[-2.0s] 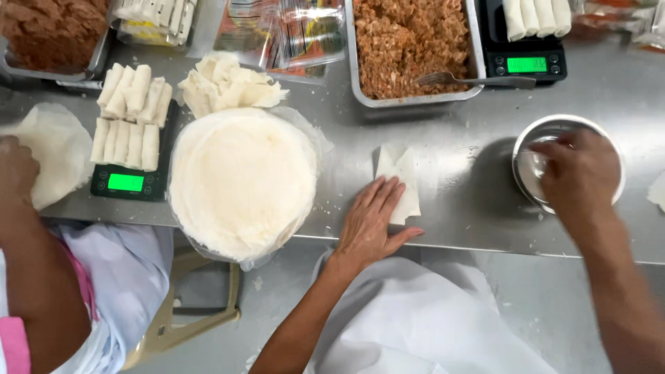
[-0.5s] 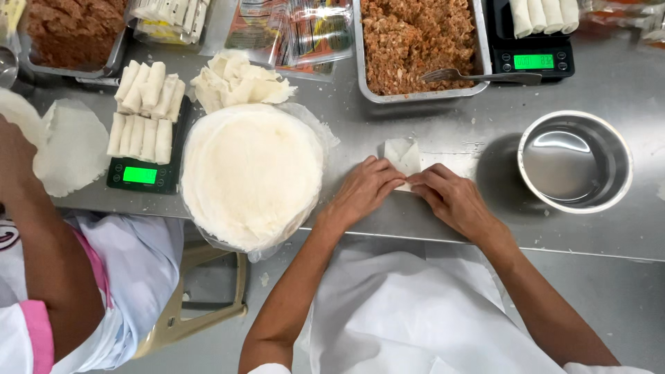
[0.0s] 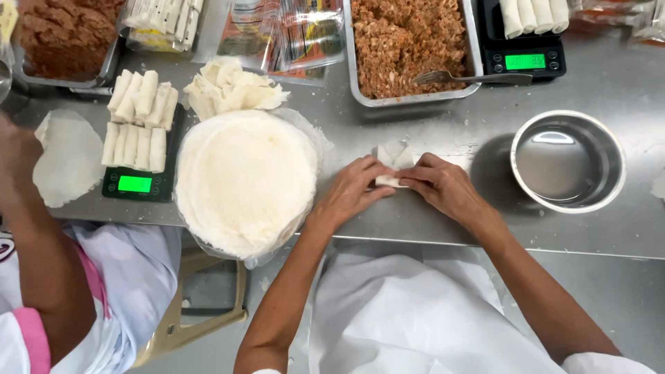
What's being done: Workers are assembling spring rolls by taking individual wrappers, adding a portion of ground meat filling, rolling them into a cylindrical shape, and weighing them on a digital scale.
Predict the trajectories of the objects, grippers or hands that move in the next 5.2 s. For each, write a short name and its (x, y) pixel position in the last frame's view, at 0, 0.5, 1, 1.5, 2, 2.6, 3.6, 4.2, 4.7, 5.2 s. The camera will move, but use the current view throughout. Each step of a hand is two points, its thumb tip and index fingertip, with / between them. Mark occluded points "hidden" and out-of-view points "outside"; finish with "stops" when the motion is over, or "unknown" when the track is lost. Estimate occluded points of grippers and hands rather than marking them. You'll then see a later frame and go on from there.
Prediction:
white spring roll: (394, 173) (391, 165) (387, 148) (429, 137) outside (562, 14) stops
thin wrapper made into a spring roll: hidden hidden hidden hidden hidden hidden (409, 178) (416, 186) (412, 192) (405, 201)
left hand: (394, 189)/(393, 177) (388, 169)/(387, 164) (387, 159)/(388, 143) (419, 144)/(429, 135) (298, 223)/(283, 198) (289, 225)/(277, 197) (367, 205)/(367, 190) (385, 211)/(377, 195) (371, 207)/(364, 188) (374, 212)/(369, 188)
right hand: (407, 182)/(400, 176) (405, 169)/(397, 162) (409, 171)/(388, 145) (423, 154)/(419, 138) (561, 4)/outside (499, 14)/(501, 14) (403, 216)/(404, 207) (397, 217)/(394, 214) (405, 203)/(398, 203) (390, 206)/(390, 184)

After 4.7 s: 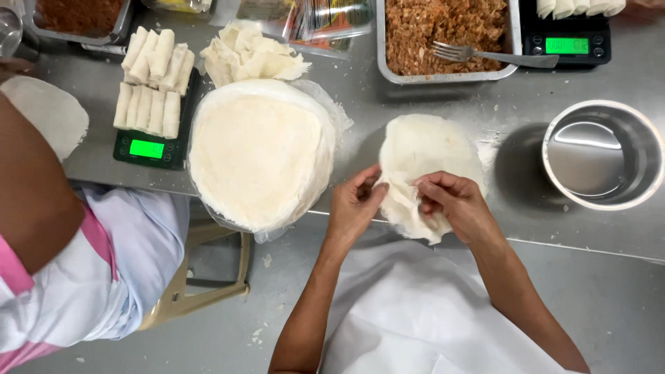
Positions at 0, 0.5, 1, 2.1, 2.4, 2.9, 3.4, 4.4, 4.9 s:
thin wrapper made into a spring roll: (431, 175) (424, 183) (419, 184) (411, 183) (438, 166) (440, 159) (419, 150) (410, 153) (410, 154)
thin wrapper made into a spring roll: hidden hidden hidden hidden (338, 180) (262, 157) stops
metal fork: (492, 56) (492, 56) (492, 56) (492, 56) (492, 56) (492, 56) (504, 38) (455, 168) (478, 186)
left hand: (388, 187)/(382, 167) (391, 192)/(387, 167) (374, 180)/(386, 156) (384, 155)/(395, 139) (275, 153)/(284, 139) (376, 184)/(395, 174) (426, 200)/(410, 197) (416, 198)/(382, 141) (406, 186)/(389, 166)
right hand: (423, 185)/(416, 185) (408, 187)/(410, 165) (441, 177)/(434, 176) (402, 162)/(412, 152) (449, 134)/(464, 138) (456, 116)/(455, 135) (541, 31)/(527, 29) (472, 172)/(459, 163) (490, 192)/(479, 189)

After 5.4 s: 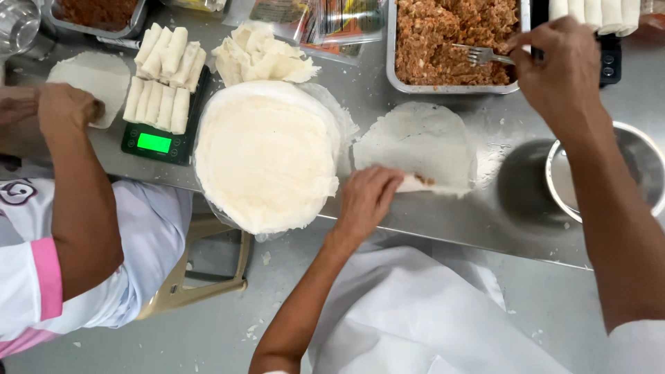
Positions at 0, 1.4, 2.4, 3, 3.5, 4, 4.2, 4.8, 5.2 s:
thin wrapper made into a spring roll: (416, 152) (425, 143) (427, 168) (425, 173) (425, 175) (429, 175) (425, 173) (432, 166) (435, 163)
left hand: (399, 181)/(402, 180) (429, 185)/(427, 165) (441, 217)/(429, 186) (442, 223)/(431, 191) (439, 225)/(436, 184) (423, 182)/(431, 173) (424, 199)/(429, 168) (421, 167)/(421, 165) (422, 169)/(420, 161)
right hand: (517, 46)/(513, 39) (467, 173)/(474, 164) (523, 162)/(506, 137) (470, 141)/(439, 130) (445, 149)/(416, 137) (441, 192)/(439, 186) (444, 182)/(436, 178) (441, 168)/(432, 164) (436, 176)/(432, 159)

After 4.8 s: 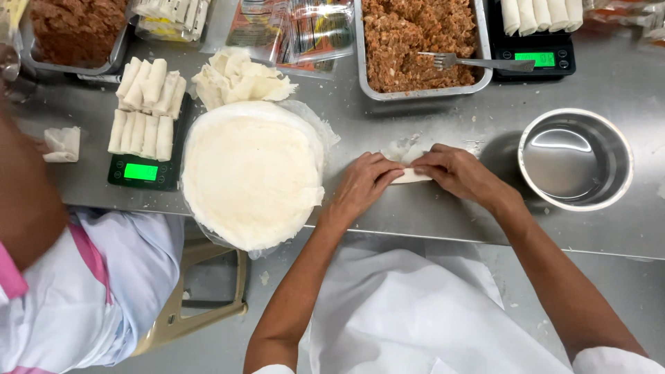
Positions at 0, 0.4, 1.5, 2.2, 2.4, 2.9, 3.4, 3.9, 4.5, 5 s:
thin wrapper made into a spring roll: (409, 169) (412, 167) (414, 161) outside outside (573, 0) stops
thin wrapper made into a spring roll: (253, 177) (253, 177) (253, 177) (253, 177) (253, 177) (365, 156) (421, 172) (424, 179) (412, 197) (403, 186)
left hand: (401, 171)/(402, 170) (402, 173)/(400, 166) (405, 170)/(404, 142) (352, 200)/(320, 157) (307, 206)/(302, 184) (337, 153)/(308, 124) (381, 193)/(377, 179) (390, 189)/(383, 168) (371, 186)/(384, 163) (367, 164)/(374, 159)
right hand: (420, 171)/(412, 168) (417, 178)/(411, 163) (412, 175)/(400, 157) outside outside (395, 162)/(384, 149) (413, 202)/(417, 191) (417, 194)/(412, 185) (438, 180)/(422, 167) (432, 174)/(424, 169)

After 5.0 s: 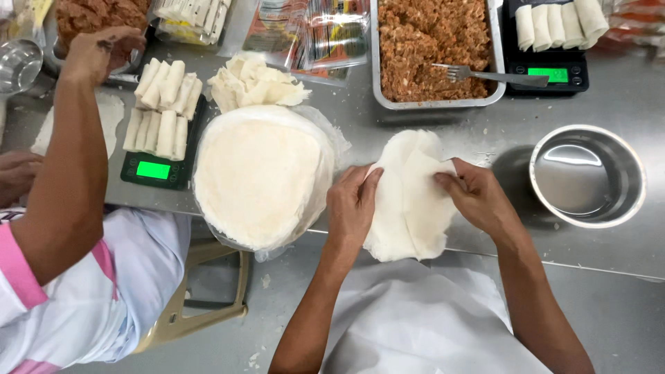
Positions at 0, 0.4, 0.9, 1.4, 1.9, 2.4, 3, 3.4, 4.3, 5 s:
thin wrapper made into a spring roll: (412, 195) (465, 156) (409, 171) (409, 171) (409, 177) (403, 178) (406, 157) (408, 160) (408, 187) (411, 188)
thin round wrapper: hidden (315, 180) (262, 177) stops
metal fork: (489, 76) (489, 76) (489, 76) (484, 76) (469, 148) (499, 149) (497, 89) stops
left hand: (378, 172)/(385, 167) (254, 165)/(260, 168) (322, 168)/(320, 155) (415, 206)/(405, 179) (414, 221)/(381, 164) (402, 235)/(387, 189) (395, 173)/(397, 160) (424, 198)/(425, 187) (414, 208)/(418, 196) (434, 229)/(417, 197)
right hand: (442, 185)/(434, 179) (501, 143)/(507, 142) (491, 135)/(506, 112) (501, 75)/(490, 73) (496, 159)/(483, 146) (509, 156)/(499, 147) (416, 183)/(407, 179) (434, 181)/(439, 177) (432, 169)/(416, 176) (444, 165)/(416, 157)

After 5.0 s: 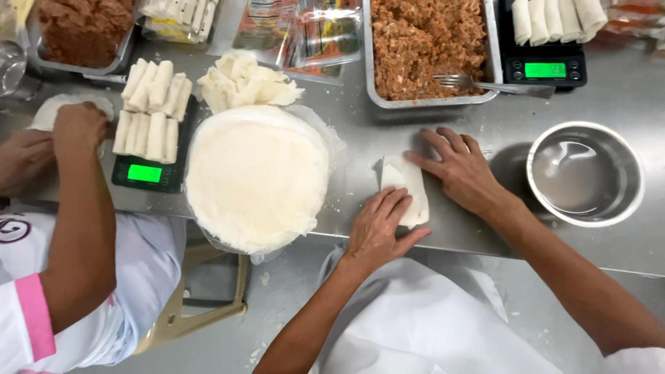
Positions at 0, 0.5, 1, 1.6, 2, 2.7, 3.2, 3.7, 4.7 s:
thin wrapper made into a spring roll: (405, 190) (402, 192) (407, 187) (408, 182) (408, 179) (400, 155) (453, 158) outside (575, 30)
thin round wrapper: (257, 180) (257, 180) (257, 180) (257, 180) (257, 180) (257, 180) (257, 180) (257, 180) (433, 183)
left hand: (430, 230)/(412, 198) (429, 231)/(411, 200) (403, 198)/(404, 193) (404, 190)/(404, 187) (400, 185)/(399, 176) (395, 161)/(399, 126) (429, 169)/(446, 153) (291, 234)/(291, 201) (396, 209)/(386, 185)
right hand: (439, 165)/(411, 157) (415, 169)/(387, 163) (424, 203)/(418, 195) (418, 187)/(409, 182) (414, 190)/(412, 180) (410, 166)/(395, 131) (448, 166)/(439, 156) (578, 9)/outside (401, 235)/(409, 213)

